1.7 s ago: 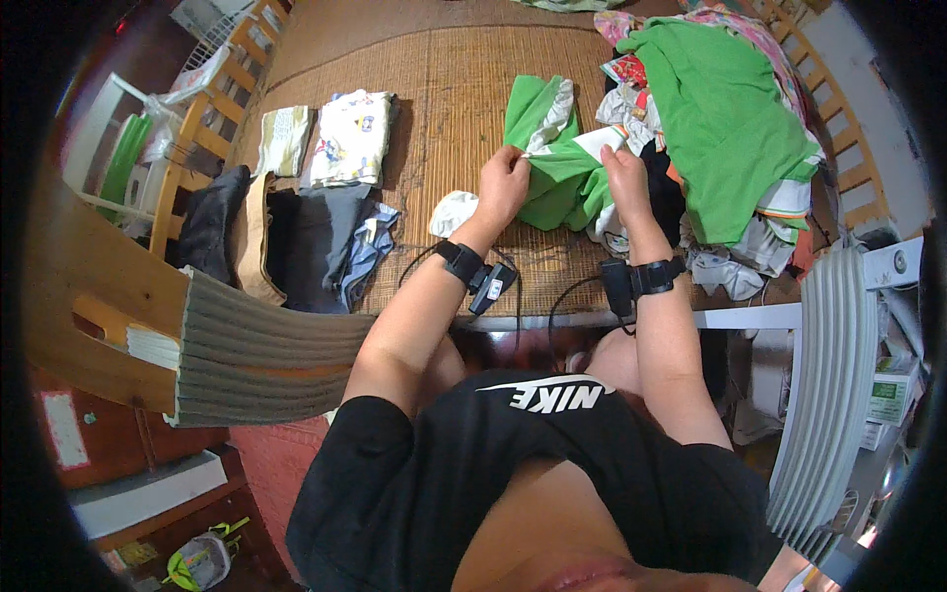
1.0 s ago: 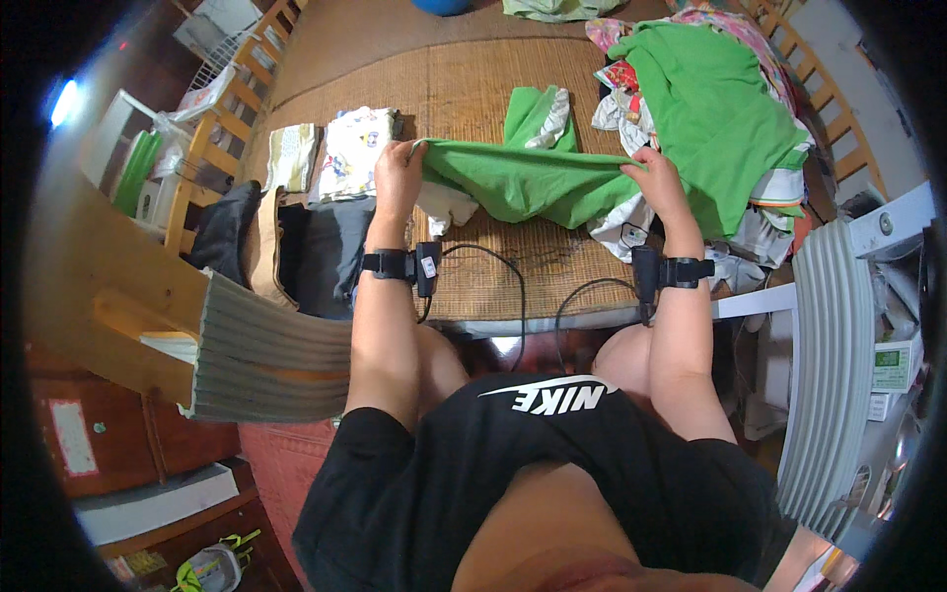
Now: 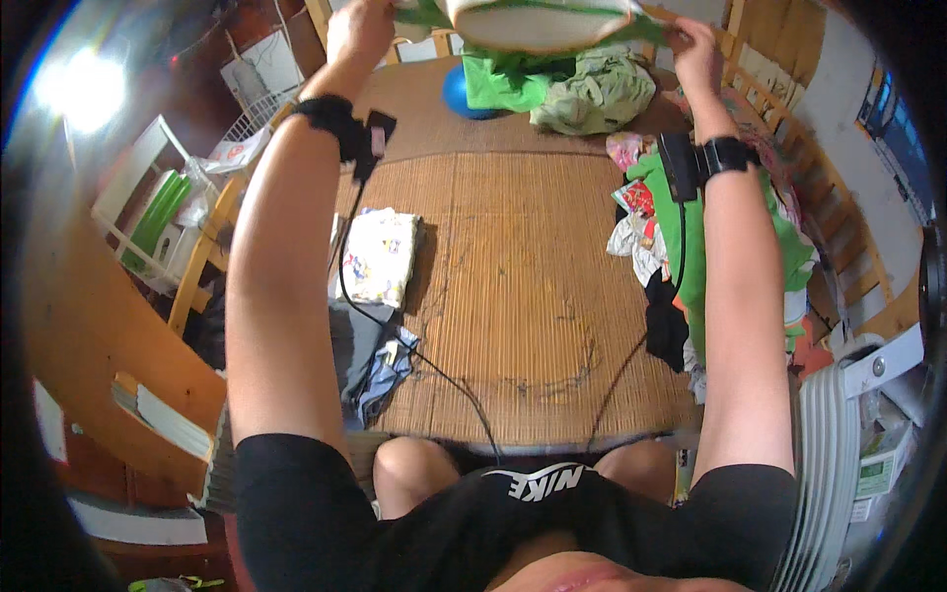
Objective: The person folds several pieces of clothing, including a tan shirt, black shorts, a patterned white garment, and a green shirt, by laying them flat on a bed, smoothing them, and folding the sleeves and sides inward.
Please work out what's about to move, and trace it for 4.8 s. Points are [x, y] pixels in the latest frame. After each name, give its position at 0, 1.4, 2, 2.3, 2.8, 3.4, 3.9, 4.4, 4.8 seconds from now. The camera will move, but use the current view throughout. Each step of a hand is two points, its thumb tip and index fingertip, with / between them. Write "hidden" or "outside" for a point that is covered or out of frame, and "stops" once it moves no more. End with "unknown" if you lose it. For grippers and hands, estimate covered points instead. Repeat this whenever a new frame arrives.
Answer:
green and white polo shirt: [525, 41] [538, 309] [532, 299] [532, 302] [538, 302] [536, 301] [546, 296] [546, 298] [536, 300]
left hand: [391, 16]/[398, 9] [438, 334]/[410, 317] [429, 327]/[427, 307] [417, 322]/[417, 311] [418, 322]/[406, 294] [463, 346]/[463, 312] [455, 353]/[470, 330] [452, 352]/[452, 330] [441, 388]/[470, 354]
right hand: [672, 37]/[668, 29] [560, 400]/[569, 384] [571, 349]/[576, 345] [641, 315]/[660, 310] [633, 323]/[638, 326] [634, 304]/[629, 309] [662, 321]/[667, 318] [630, 332]/[633, 321] [622, 391]/[615, 359]

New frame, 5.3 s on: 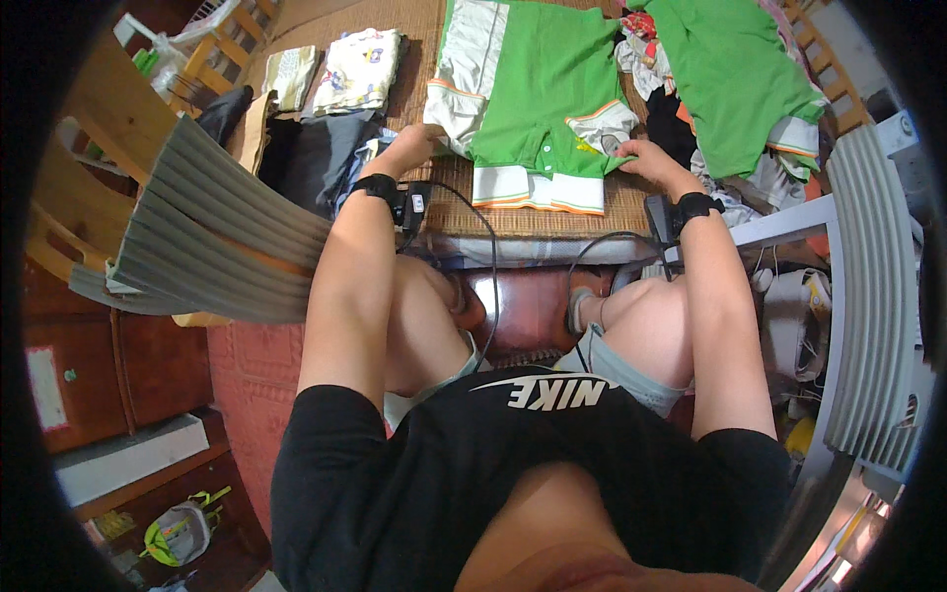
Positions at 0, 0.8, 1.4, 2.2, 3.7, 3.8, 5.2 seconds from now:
green and white polo shirt: [536, 96] [529, 114] [527, 138] [527, 151] [526, 143] [526, 145] [529, 123]
left hand: [430, 147]/[444, 137] [437, 108]/[422, 116] [414, 173]/[408, 165] [470, 65]/[474, 47] [422, 44]/[418, 43] [420, 44]/[417, 43] [469, 167]/[489, 134]
right hand: [623, 169]/[620, 160] [624, 118]/[619, 135] [631, 183]/[634, 180] [639, 101]/[639, 93] [618, 69]/[626, 68] [617, 70]/[625, 69] [621, 155]/[640, 163]

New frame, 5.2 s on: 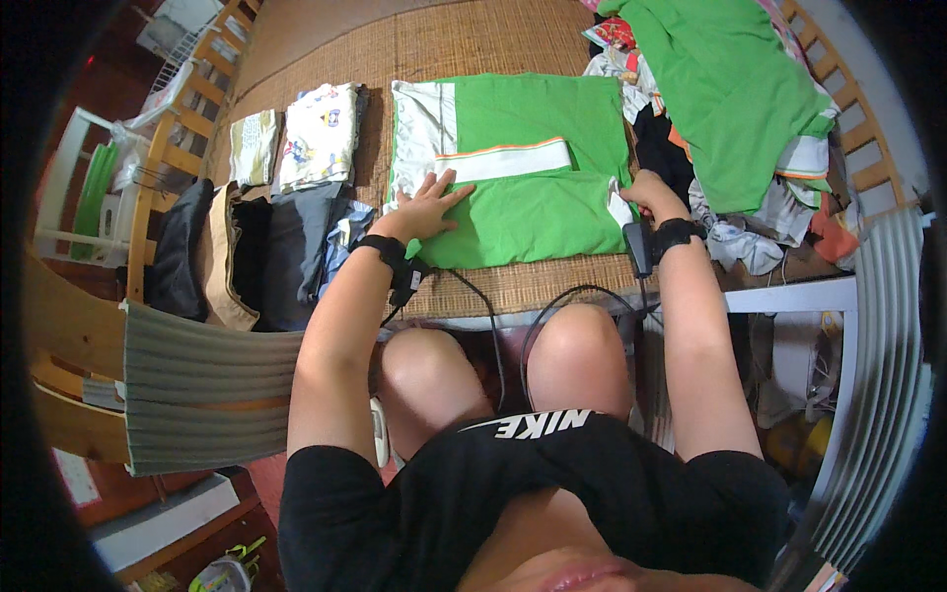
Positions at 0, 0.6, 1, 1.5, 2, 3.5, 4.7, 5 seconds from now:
left hand: [452, 230]/[469, 190] [451, 237]/[446, 182] [404, 224]/[388, 224] [399, 222]/[382, 216] [409, 201]/[401, 191] [395, 242]/[419, 221] [409, 112]/[410, 127] [402, 125]/[394, 126]
right hand: [615, 190]/[636, 194] [616, 143]/[635, 140] [608, 200]/[621, 194] [613, 199]/[615, 198] [612, 197]/[606, 194] [634, 221]/[623, 199] [620, 100]/[609, 107] [611, 104]/[609, 101]

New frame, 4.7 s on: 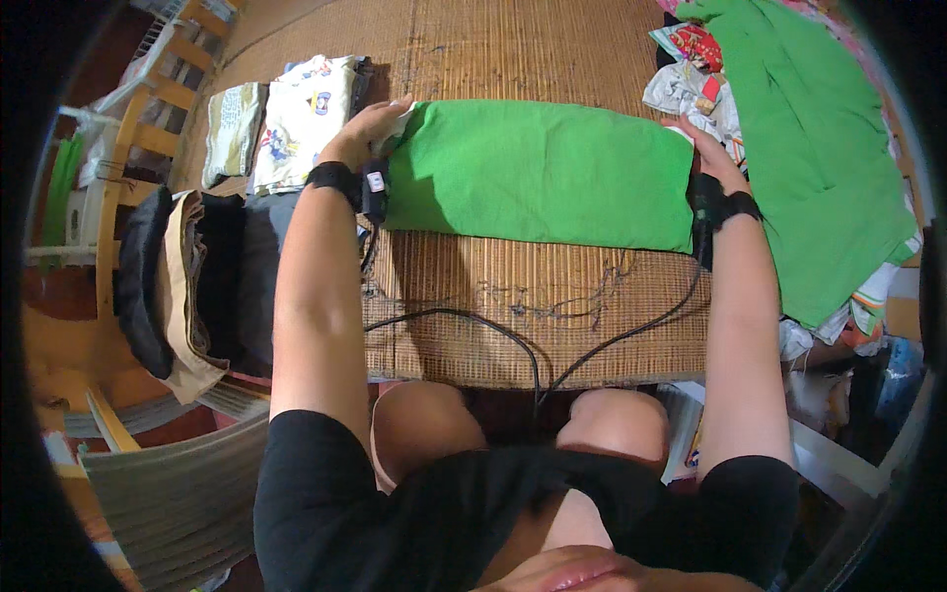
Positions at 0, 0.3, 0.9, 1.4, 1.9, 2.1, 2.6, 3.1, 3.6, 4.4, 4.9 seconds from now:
green and white polo shirt: [540, 173] [537, 166] [525, 168] [534, 164] [535, 165] [532, 165] [532, 165] [532, 164] [521, 68] [541, 159] [535, 157]
left hand: [411, 100]/[411, 116] [401, 113]/[392, 112] [381, 124]/[380, 128] [410, 116]/[392, 129] [379, 106]/[378, 97] [492, 133]/[486, 100] [475, 140]/[464, 107] [421, 122]/[421, 93] [363, 53]/[373, 31] [434, 170]/[436, 141] [413, 185]/[412, 163]
right hand: [677, 120]/[662, 125] [667, 123]/[662, 116] [660, 133]/[660, 141] [669, 133]/[663, 139] [674, 132]/[671, 136] [652, 123]/[666, 101] [601, 158]/[612, 117] [646, 138]/[652, 116] [691, 53]/[685, 20] [665, 191]/[661, 180] [618, 228]/[615, 194]

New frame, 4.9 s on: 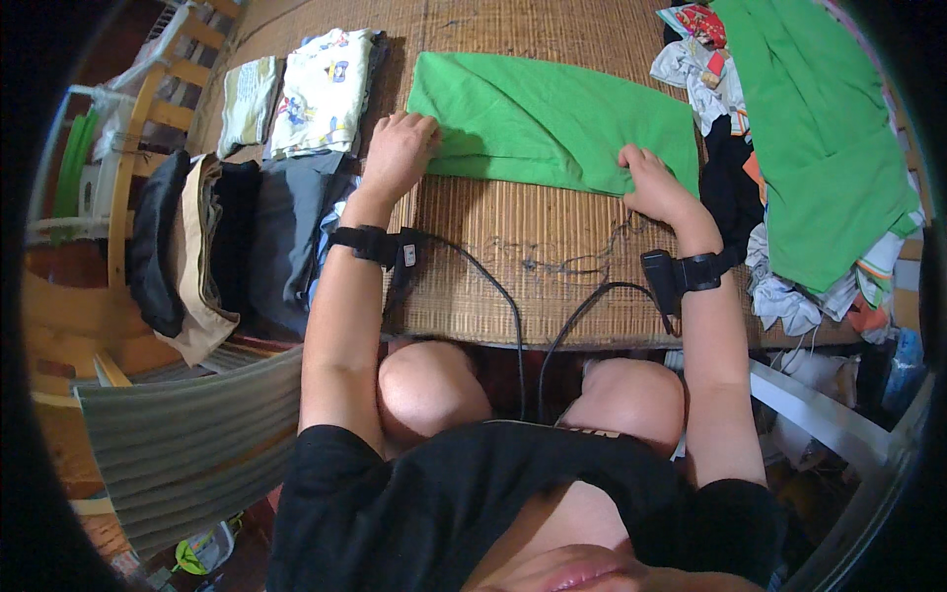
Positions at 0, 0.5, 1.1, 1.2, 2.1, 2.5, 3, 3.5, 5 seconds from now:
green and white polo shirt: [550, 126] [549, 122] [546, 125] [546, 125] [551, 124] [580, 124] [640, 146] [637, 140] [225, 104]
left hand: [433, 148]/[434, 127] [414, 146]/[420, 141] [498, 124]/[480, 87] [478, 122]/[446, 89] [439, 123]/[400, 93] [494, 56]/[489, 51] [636, 115]/[618, 97] [602, 131]/[600, 138] [240, 122]/[215, 146]
right hand: [630, 197]/[627, 164] [645, 192]/[637, 178] [631, 131]/[641, 102] [652, 144]/[674, 123] [580, 151]/[583, 106] [588, 126]/[583, 104] [687, 142]/[678, 132] [670, 158]/[687, 158] [632, 142]/[643, 103]

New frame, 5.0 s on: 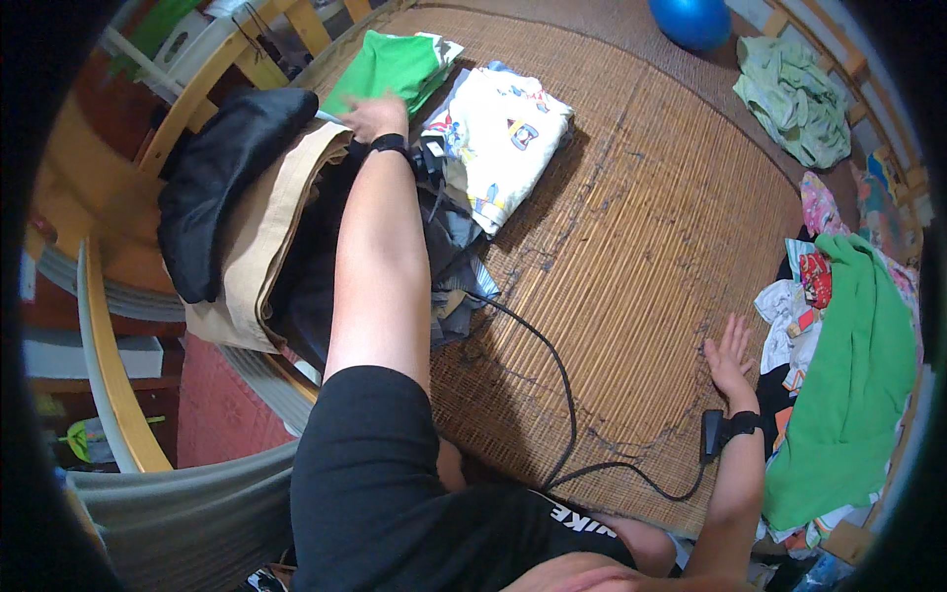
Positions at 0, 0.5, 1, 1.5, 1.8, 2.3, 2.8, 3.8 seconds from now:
green and white polo shirt: [851, 377] [851, 377] [851, 377] [851, 377] [851, 377] [852, 378] [856, 383] [676, 286]
left hand: [385, 95]/[343, 99] [376, 108]/[382, 79] [582, 155]/[593, 119] [593, 280]/[596, 252] [610, 265]/[610, 234] [628, 290]/[621, 256] [627, 280]/[620, 253] [569, 287]/[549, 256]
right hand: [707, 344]/[733, 316] [706, 351]/[734, 324] [696, 335]/[726, 310] [855, 420]/[866, 420] [861, 461]/[860, 471] [849, 476]/[830, 504] [881, 468]/[877, 470] [721, 393]/[720, 391]

